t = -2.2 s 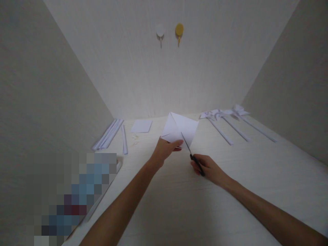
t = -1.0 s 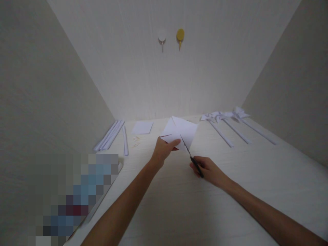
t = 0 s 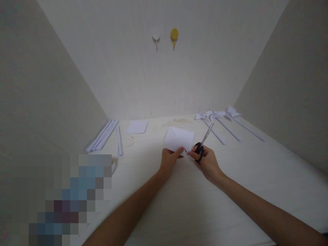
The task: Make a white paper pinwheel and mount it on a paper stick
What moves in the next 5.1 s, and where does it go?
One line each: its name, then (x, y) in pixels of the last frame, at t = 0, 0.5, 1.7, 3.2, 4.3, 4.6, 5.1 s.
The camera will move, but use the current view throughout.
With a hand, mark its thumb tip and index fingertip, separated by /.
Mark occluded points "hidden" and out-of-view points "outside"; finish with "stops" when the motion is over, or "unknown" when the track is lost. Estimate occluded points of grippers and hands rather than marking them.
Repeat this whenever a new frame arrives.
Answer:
white paper square with diagonal slits: (179, 140) (177, 143) (178, 142) (180, 142) (158, 137) stops
black-handled scissors: (202, 143) (200, 144) (200, 147) (199, 147) (187, 157) (186, 160) (186, 160)
left hand: (185, 148)/(184, 149) (185, 149)/(182, 148) (185, 151)/(183, 147) (187, 152)/(184, 144) (166, 139)/(168, 138) stops
right hand: (188, 152)/(193, 152) (186, 155)/(191, 154) (185, 159)/(192, 157) (185, 159)/(191, 156) (185, 163)/(192, 172) (183, 167)/(194, 174) (182, 167)/(194, 174)

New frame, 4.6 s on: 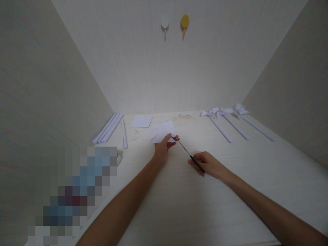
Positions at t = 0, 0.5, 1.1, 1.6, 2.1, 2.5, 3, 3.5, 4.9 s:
white paper square with diagonal slits: (163, 132) (164, 132) (164, 132) (164, 132) (184, 138) (183, 138) (185, 138) stops
black-handled scissors: (191, 156) (191, 156) (191, 156) (190, 155) (206, 141) (203, 142) (204, 142) (205, 139) (207, 139)
left hand: (172, 134)/(173, 134) (173, 134)/(174, 135) (173, 134)/(174, 135) (173, 135)/(173, 134) (190, 149)/(189, 143) (189, 148)/(188, 144) (172, 133)/(178, 135) (181, 143)/(179, 139) (187, 140)/(183, 138)
right hand: (187, 162)/(198, 170) (186, 162)/(198, 170) (187, 162)/(198, 170) (187, 162)/(196, 167) (192, 150)/(199, 149) (190, 153)/(196, 153) (192, 153)/(199, 151) (196, 149)/(198, 147) (193, 146)/(199, 149)

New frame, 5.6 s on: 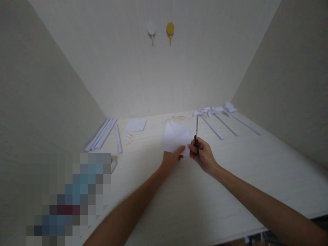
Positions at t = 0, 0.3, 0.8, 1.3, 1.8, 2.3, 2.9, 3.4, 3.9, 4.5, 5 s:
white paper square with diagonal slits: (176, 137) (172, 137) (171, 136) (171, 136) (174, 137) (174, 138) (174, 137) (175, 137) (157, 134) (153, 133) (155, 132)
black-handled scissors: (197, 137) (192, 141) (192, 143) (193, 141) (191, 140) (191, 141) (192, 140) (194, 139) (189, 141) (183, 155) (183, 155)
left hand: (183, 146)/(182, 150) (181, 143)/(179, 149) (180, 143)/(177, 148) (180, 143)/(179, 148) (182, 145)/(178, 150) (183, 146)/(178, 151) (182, 146)/(179, 151) (183, 145)/(180, 150) (167, 137)/(169, 138) (163, 135)/(166, 137) (165, 135)/(167, 137)
right hand: (187, 147)/(192, 147) (183, 151)/(189, 150) (182, 154)/(189, 151) (183, 152)/(190, 150) (183, 154)/(190, 149) (183, 155)/(190, 151) (183, 150)/(190, 149) (184, 148)/(191, 149) (185, 145)/(187, 152) (180, 159)/(190, 174) (180, 159)/(190, 172)

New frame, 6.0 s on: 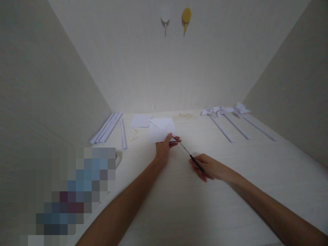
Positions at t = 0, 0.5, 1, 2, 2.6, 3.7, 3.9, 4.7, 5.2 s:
white paper square with diagonal slits: (162, 130) (171, 130) (186, 136) (187, 136) (179, 136) (182, 136) (183, 136) (184, 138) (171, 132)
black-handled scissors: (191, 156) (200, 143) (213, 141) (214, 145) (211, 147) (212, 144) (212, 144) (211, 144) (205, 144)
left hand: (173, 134)/(174, 135) (179, 137)/(179, 139) (179, 137)/(179, 136) (192, 146)/(189, 147) (186, 141)/(183, 141) (189, 144)/(186, 143) (189, 144)/(186, 143) (191, 146)/(188, 146) (181, 138)/(178, 138)
right hand: (187, 160)/(197, 173) (189, 153)/(196, 158) (194, 149)/(202, 149) (193, 148)/(201, 151) (191, 155)/(200, 153) (192, 151)/(198, 153) (191, 151)/(198, 153) (190, 152)/(197, 153) (191, 155)/(196, 155)

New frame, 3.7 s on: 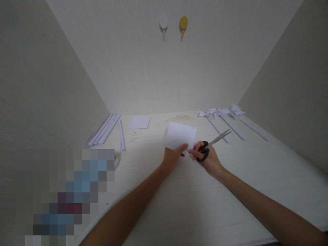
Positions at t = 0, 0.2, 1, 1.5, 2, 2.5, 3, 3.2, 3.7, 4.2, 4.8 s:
white paper square with diagonal slits: (180, 137) (181, 137) (182, 139) (170, 134) (164, 131) (162, 131) (162, 131) (162, 131) (163, 133) stops
black-handled scissors: (209, 145) (209, 145) (209, 145) (202, 144) (200, 147) (192, 152) (197, 151) (195, 154) (192, 160) stops
left hand: (187, 144)/(185, 144) (187, 145)/(185, 144) (189, 147)/(187, 147) (179, 139)/(177, 139) (173, 135)/(172, 136) (171, 135)/(170, 135) (171, 134)/(170, 135) (171, 134)/(170, 135) (172, 135)/(171, 135) stops
right hand: (190, 151)/(196, 153) (190, 151)/(196, 153) (189, 152)/(195, 154) (190, 155)/(194, 155) (192, 161)/(194, 159) (194, 158)/(194, 165) (198, 159)/(198, 169) (196, 162)/(195, 173) (194, 166)/(202, 174) (193, 165)/(199, 174) (193, 164)/(197, 173)

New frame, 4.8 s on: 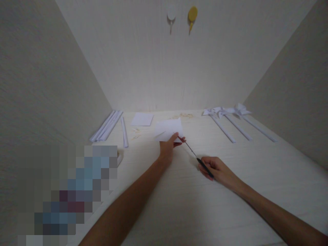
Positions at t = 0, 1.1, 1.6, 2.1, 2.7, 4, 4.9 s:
white paper square with diagonal slits: (169, 131) (169, 130) (169, 130) (173, 129) (192, 137) (192, 132) (193, 139)
black-handled scissors: (197, 158) (198, 158) (198, 158) (203, 150) (216, 144) (226, 142) (224, 142)
left hand: (179, 133)/(177, 132) (179, 133)/(178, 133) (179, 133)/(177, 132) (183, 134)/(181, 135) (197, 149)/(193, 143) (189, 139)/(188, 137) (201, 149)/(198, 142)
right hand: (199, 163)/(203, 172) (198, 163)/(203, 173) (198, 162)/(203, 172) (198, 163)/(206, 165) (201, 153)/(206, 153) (210, 146)/(214, 149) (205, 150)/(211, 149)

